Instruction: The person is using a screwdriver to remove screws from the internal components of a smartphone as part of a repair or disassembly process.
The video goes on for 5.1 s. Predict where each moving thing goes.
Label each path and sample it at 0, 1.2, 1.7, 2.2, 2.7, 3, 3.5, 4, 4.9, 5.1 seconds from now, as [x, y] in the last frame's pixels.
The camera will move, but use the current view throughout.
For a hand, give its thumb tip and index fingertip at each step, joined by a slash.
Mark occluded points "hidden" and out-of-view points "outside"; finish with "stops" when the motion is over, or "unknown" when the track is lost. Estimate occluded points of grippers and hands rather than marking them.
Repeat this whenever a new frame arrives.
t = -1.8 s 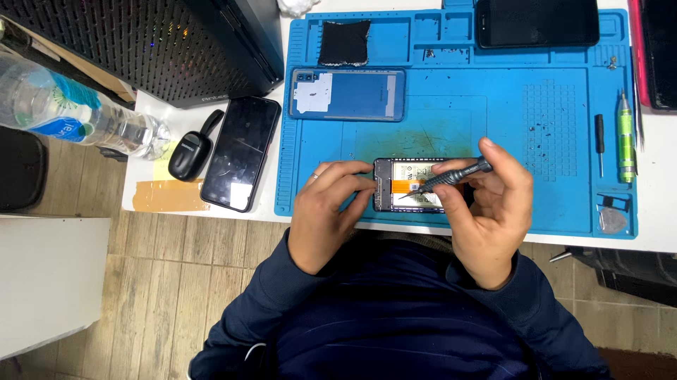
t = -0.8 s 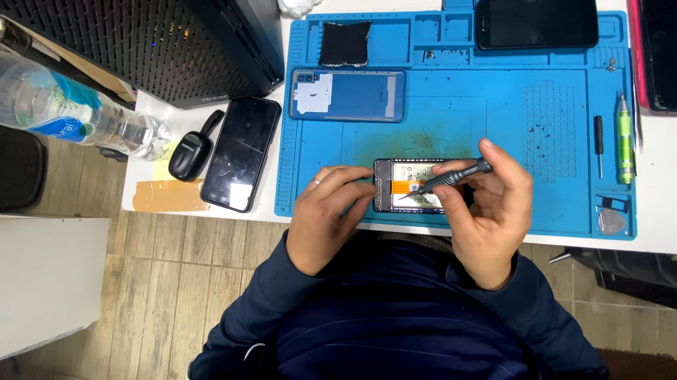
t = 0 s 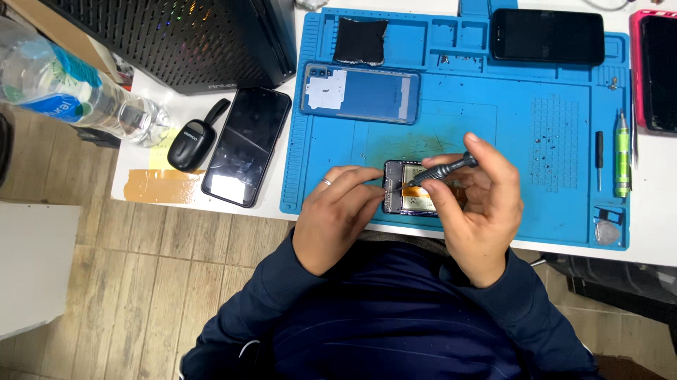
dark grey precision screwdriver: [437, 172] [402, 178] [406, 175] [401, 181] [404, 178] [405, 183] [505, 173] [513, 181] [508, 183] [507, 183]
left hand: [381, 194]/[381, 193] [378, 195]/[377, 194] [378, 195]/[376, 195] [377, 196]/[378, 192] [377, 197]/[380, 192] [378, 197]/[381, 192] [351, 171]/[354, 154] [361, 155]/[363, 153] [395, 194]/[397, 197] [389, 206]/[394, 206]
right hand: [426, 181]/[469, 140] [408, 188]/[411, 152] [402, 182]/[415, 150] [399, 186]/[406, 153] [398, 188]/[409, 154] [395, 187]/[411, 157] [492, 178]/[556, 153] [500, 188]/[563, 160] [496, 190]/[555, 161] [495, 189]/[553, 161]

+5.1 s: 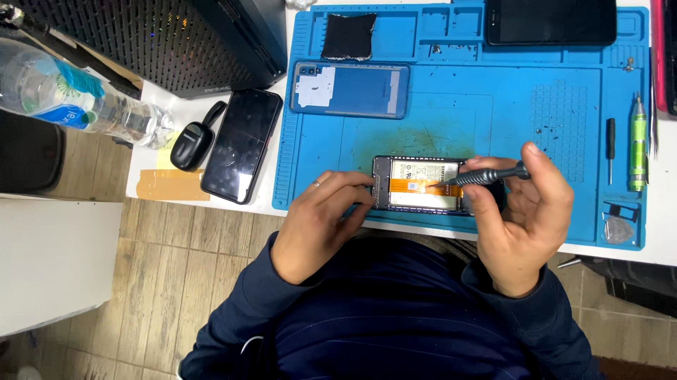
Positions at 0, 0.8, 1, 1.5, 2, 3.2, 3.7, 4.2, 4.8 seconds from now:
dark grey precision screwdriver: [481, 177] [481, 177] [481, 176] [446, 185] [403, 183] [377, 204] [371, 203] [370, 205] [379, 203]
left hand: [366, 201]/[370, 201] [370, 205]/[371, 204] [371, 206]/[372, 203] [367, 208]/[372, 195] [365, 211]/[366, 198] [335, 198]/[350, 189] [313, 194]/[335, 191] stops
right hand: [472, 183]/[526, 153] [472, 184]/[527, 153] [472, 183]/[529, 153] [439, 192]/[488, 154] [399, 192]/[426, 149] [375, 210]/[381, 180] [378, 212]/[376, 183] [375, 211]/[373, 187] [379, 206]/[385, 181]

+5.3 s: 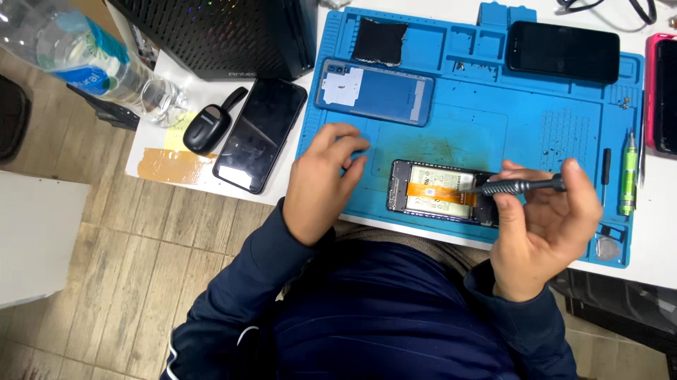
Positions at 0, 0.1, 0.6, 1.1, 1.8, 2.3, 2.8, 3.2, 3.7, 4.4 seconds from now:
dark grey precision screwdriver: [511, 187] [513, 188] [514, 192] [507, 191] [503, 191] [503, 190] [503, 191] [501, 191] [503, 190] [445, 189]
left hand: [362, 158]/[365, 150] [365, 157]/[367, 154] [362, 152]/[366, 159] [361, 153]/[368, 148] [372, 146]/[365, 151] [407, 203]/[405, 206] [405, 206]/[410, 203] [403, 206]/[412, 198] [399, 209]/[409, 204] [395, 209]/[391, 203]
right hand: [502, 196]/[568, 171] [507, 196]/[569, 168] [504, 199]/[562, 171] [500, 197]/[560, 169] [497, 196]/[555, 169] [496, 197]/[551, 169] [495, 198]/[552, 170] [494, 199]/[551, 170] [496, 197]/[551, 169] [437, 197]/[476, 162]

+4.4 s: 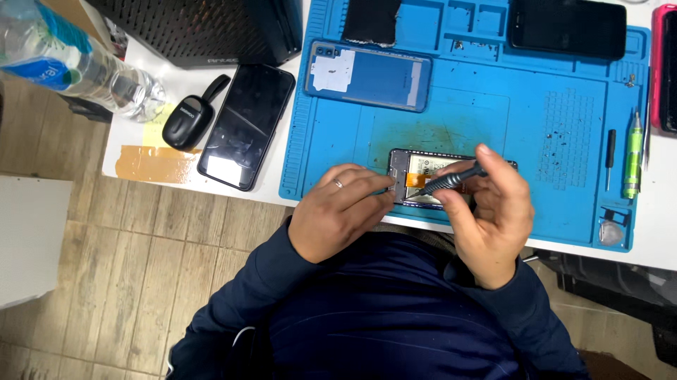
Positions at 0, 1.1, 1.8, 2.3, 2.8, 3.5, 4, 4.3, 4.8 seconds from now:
dark grey precision screwdriver: [446, 182] [445, 184] [427, 192] [425, 197] [430, 189] [428, 196] stops
right hand: [438, 190]/[481, 153] [440, 193]/[480, 157] [433, 198]/[447, 166] [423, 203]/[443, 172] [426, 202]/[453, 166] [431, 206]/[446, 174] [420, 206]/[447, 180] [423, 202]/[445, 173] [422, 206]/[442, 171]

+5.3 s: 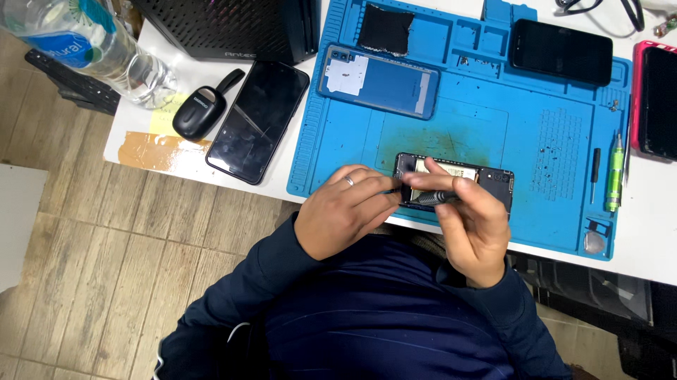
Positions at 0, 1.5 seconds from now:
dark grey precision screwdriver: [433, 197] [445, 190]
right hand: [436, 207]/[458, 178] [435, 199]/[486, 157]

